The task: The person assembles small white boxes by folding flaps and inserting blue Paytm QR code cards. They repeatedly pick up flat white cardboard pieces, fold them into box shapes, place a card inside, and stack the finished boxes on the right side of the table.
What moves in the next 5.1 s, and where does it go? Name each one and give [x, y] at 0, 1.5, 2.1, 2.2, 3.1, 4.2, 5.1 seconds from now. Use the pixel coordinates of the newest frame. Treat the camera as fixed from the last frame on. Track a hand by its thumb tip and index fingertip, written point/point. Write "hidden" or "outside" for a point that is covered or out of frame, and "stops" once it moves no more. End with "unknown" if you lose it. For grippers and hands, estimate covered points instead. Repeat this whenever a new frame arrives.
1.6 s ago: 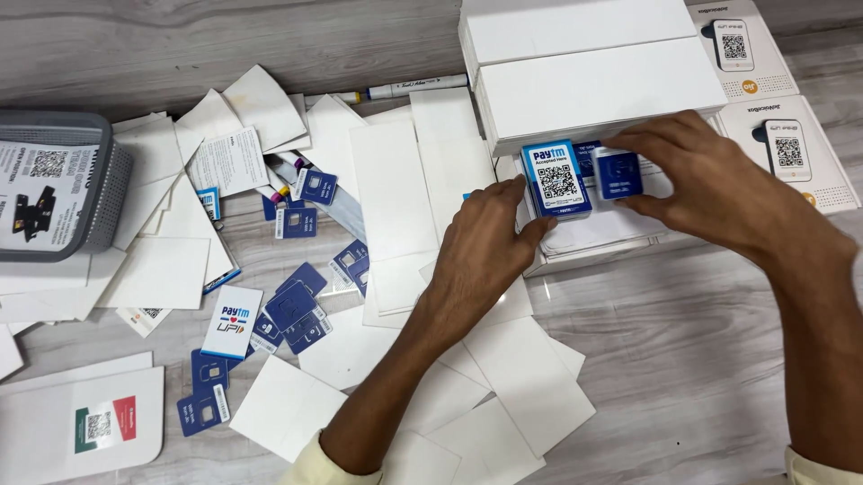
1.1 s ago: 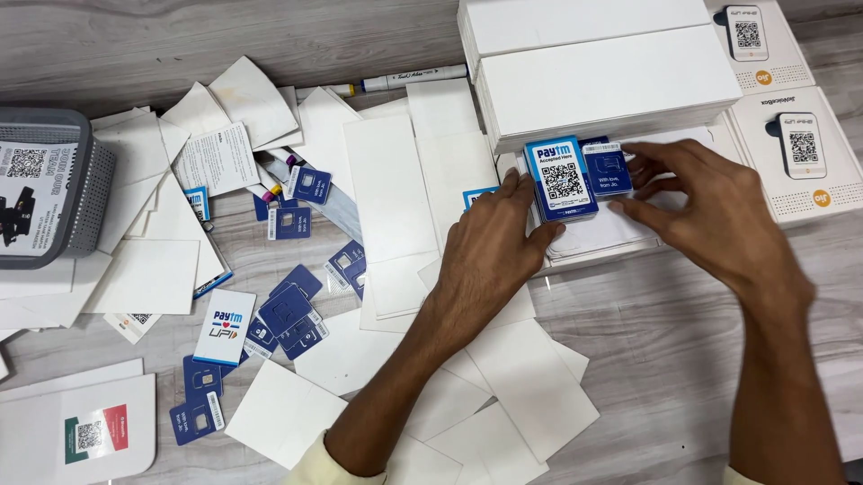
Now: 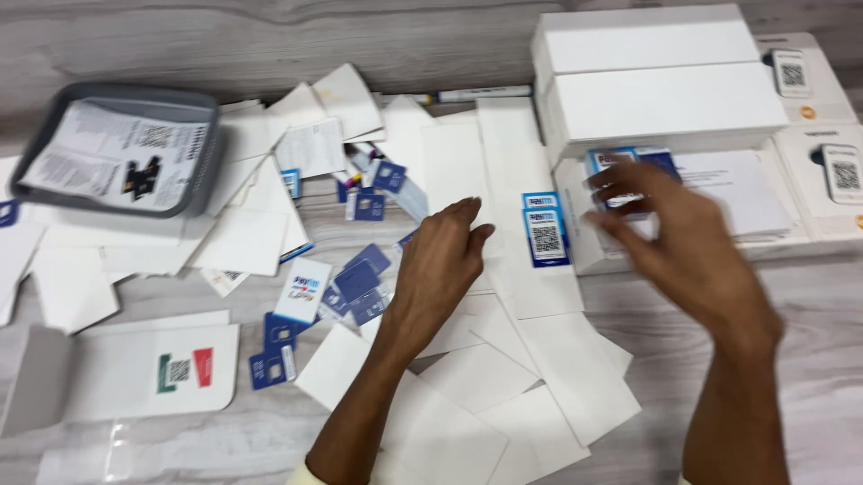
stack of blue SIM cards: [357, 280] [357, 268] [362, 255] [367, 247] [387, 265] [378, 249] [367, 251]
left hand: [485, 230]/[474, 206] [332, 269]/[339, 241] [341, 270]/[347, 245] [351, 274]/[347, 245] [360, 267]/[358, 240] [351, 270]/[360, 239] [325, 268]/[347, 224]
right hand: [596, 224]/[602, 159] [373, 300]/[367, 250] [370, 271]/[379, 250] [373, 253]/[379, 241] [391, 290]/[394, 245] [386, 272]/[394, 245] [367, 282]/[380, 233]

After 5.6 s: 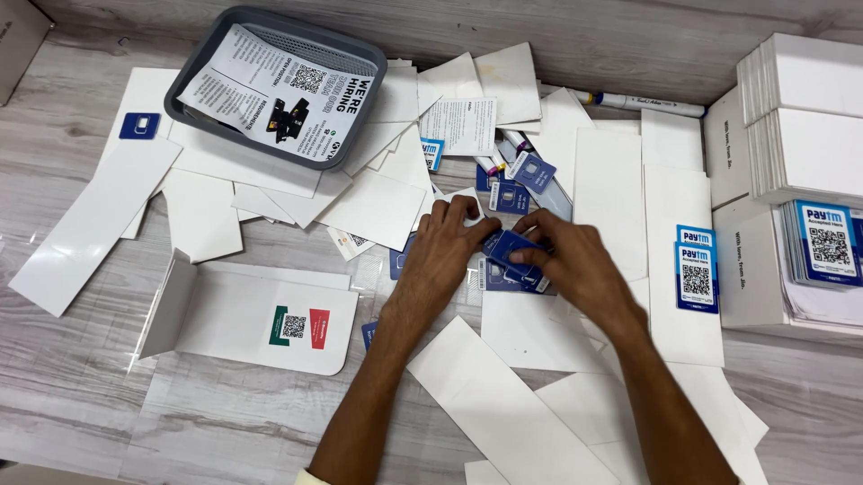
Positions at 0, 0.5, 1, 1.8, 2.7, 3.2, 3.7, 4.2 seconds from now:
stack of blue SIM cards: [515, 253] [554, 240] [546, 210] [531, 203] [514, 202] [529, 215] [454, 186] hidden
left hand: [471, 247]/[496, 224] [485, 228]/[506, 210] [521, 208]/[522, 199] [503, 199]/[504, 199] [474, 198]/[482, 168] [517, 209]/[506, 167] [458, 174]/[476, 174] [488, 213]/[493, 212]
right hand: [514, 259]/[519, 235] [557, 236]/[559, 217] [559, 204]/[565, 190] [550, 219]/[551, 195] [541, 218]/[540, 198] [530, 224]/[529, 210] [509, 269]/[517, 247] [503, 271]/[523, 229]

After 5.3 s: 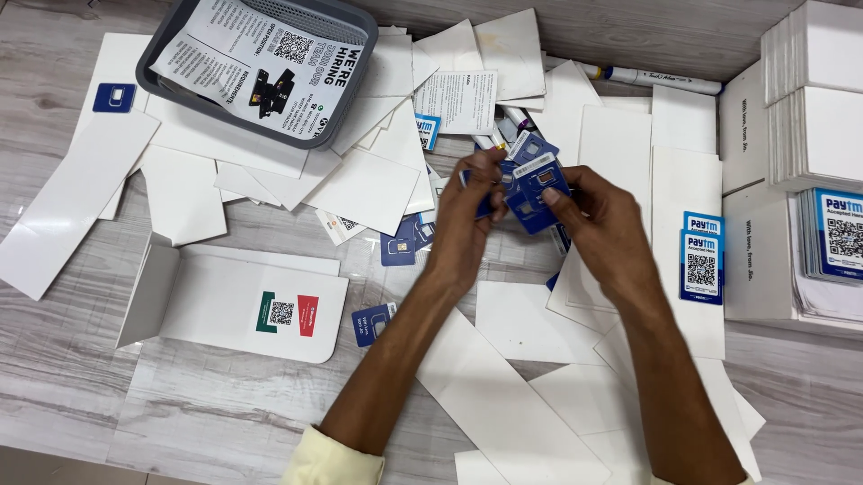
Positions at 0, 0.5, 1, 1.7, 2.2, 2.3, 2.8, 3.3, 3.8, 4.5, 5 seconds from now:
stack of blue SIM cards: [479, 191] [442, 194] [424, 186] [430, 176] [460, 178] [428, 176] [422, 177] [444, 184] [494, 207] [500, 225] [374, 154]
blue SIM card: [534, 147] [534, 147] [500, 200] [512, 223] hidden hidden hidden hidden hidden hidden hidden
blue SIM card: [508, 178] [508, 178] [494, 206] [509, 226] hidden hidden hidden hidden hidden hidden hidden
blue SIM card: hidden hidden [490, 157] [490, 157] [488, 155] [488, 154] [497, 205] [537, 222] hidden hidden hidden
blue SIM card: [398, 247] [398, 247] [398, 247] [398, 247] [398, 247] [398, 247] [398, 247] [398, 247] [398, 247] [398, 247] [415, 256]
left hand: [483, 157]/[506, 161] [432, 146]/[442, 138] [392, 127]/[424, 159] [416, 126]/[438, 150] [459, 148]/[466, 141] [421, 139]/[432, 137] [395, 129]/[423, 155] [405, 139]/[453, 159] [492, 164]/[517, 170] [510, 169]/[511, 162] [390, 121]/[405, 110]
right hand: [542, 196]/[540, 186] [535, 185]/[548, 159] [498, 218]/[501, 190] [508, 231]/[518, 200] [494, 176]/[503, 157] [507, 171]/[506, 155] [501, 226]/[508, 217] [547, 213]/[547, 196] [509, 196]/[530, 184] [499, 261]/[505, 188] [463, 245]/[445, 214]

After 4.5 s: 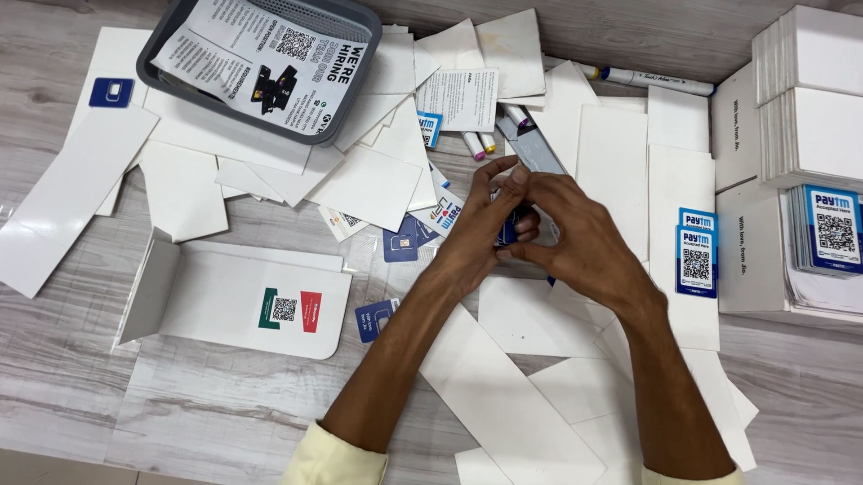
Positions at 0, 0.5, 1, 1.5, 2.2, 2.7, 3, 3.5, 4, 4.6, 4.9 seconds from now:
stack of blue SIM cards: [507, 226] [386, 153] hidden hidden hidden [459, 226] [480, 219] [519, 206] [535, 210] [545, 233] [617, 263]
blue SIM card: [399, 244] [419, 256] [436, 266] [452, 274] [455, 273] hidden hidden hidden hidden hidden hidden
blue SIM card: [425, 230] [439, 237] [453, 243] [468, 240] [490, 251] [502, 236] [516, 225] hidden hidden hidden hidden
white Paytm UPI card: [444, 213] [437, 208] [461, 204] stops
left hand: [520, 171]/[517, 164] [402, 120]/[416, 110] [402, 227]/[406, 220] [423, 249]/[448, 206] [448, 273]/[449, 250] [482, 221]/[482, 219] [488, 230]/[495, 215] [523, 166]/[538, 154] [551, 164]/[544, 163] [579, 175]/[559, 151] [679, 209]/[641, 164]
right hand: [505, 262]/[512, 190] [471, 245]/[453, 214] [486, 298]/[449, 271] [480, 276]/[474, 243] [490, 268]/[498, 231] [509, 241]/[511, 227] [530, 238]/[525, 219] [549, 216]/[552, 200] [545, 253]/[551, 184] [556, 267]/[561, 208] [629, 298]/[646, 233]

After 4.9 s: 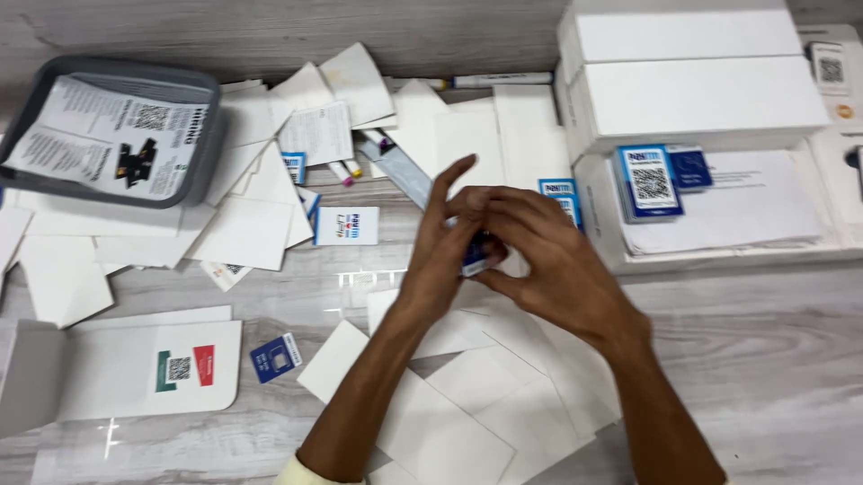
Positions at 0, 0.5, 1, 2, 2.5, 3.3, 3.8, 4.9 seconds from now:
stack of blue SIM cards: [476, 252] [742, 193] [708, 174] [673, 167] [674, 166] [687, 168] stops
small bunch of blue SIM cards: hidden hidden hidden hidden hidden hidden [432, 274] [384, 261]
long white cardboard sheets: [468, 145] [468, 145] [468, 145] [468, 145] [468, 145] [468, 145] [480, 180] [472, 167]
left hand: [478, 197]/[471, 161] [652, 218]/[628, 155] [651, 226]/[628, 154] [658, 208]/[658, 154] [643, 211]/[655, 144] [428, 259]/[423, 220] [428, 253]/[432, 203] [393, 273]/[388, 244]
right hand: [478, 281]/[472, 222] [743, 230]/[759, 165] [719, 206]/[723, 144] [681, 198]/[695, 144] [685, 190]/[691, 158] [480, 308]/[487, 258] [469, 281]/[487, 213] [423, 268]/[423, 241]

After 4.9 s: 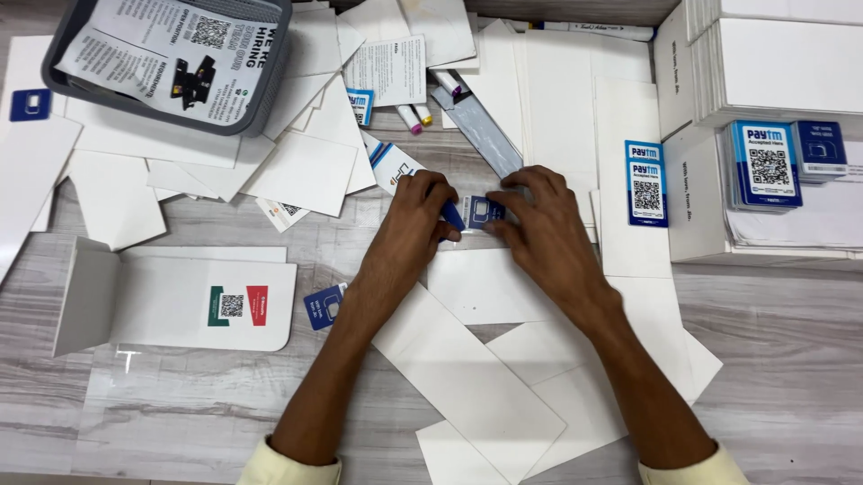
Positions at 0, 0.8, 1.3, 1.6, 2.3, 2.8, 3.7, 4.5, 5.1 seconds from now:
small bunch of blue SIM cards: [452, 217] [392, 198] [377, 207] [385, 213] [273, 240] [380, 211] hidden hidden hidden
blue SIM card: [325, 306] [325, 306] [325, 306] [332, 298] [348, 281] hidden hidden hidden hidden
blue SIM card: [484, 212] [480, 229] [519, 184] hidden hidden hidden hidden hidden hidden
blue and white Paytm card: hidden hidden hidden hidden hidden hidden [377, 130] [343, 137] [426, 184]
left hand: [456, 231]/[453, 199] [386, 189]/[394, 175] [369, 190]/[367, 166] [361, 196]/[375, 188] [262, 222]/[269, 206] [352, 192]/[382, 171] [377, 139]/[331, 106] [336, 138]/[318, 105] [408, 194]/[410, 154]
right hand: [492, 229]/[493, 200] [483, 245]/[488, 215] [515, 195]/[517, 175] [411, 213]/[416, 206] [349, 294]/[353, 264] [400, 212]/[404, 203] [391, 116]/[361, 84] [367, 169]/[358, 140] [437, 181]/[445, 158]

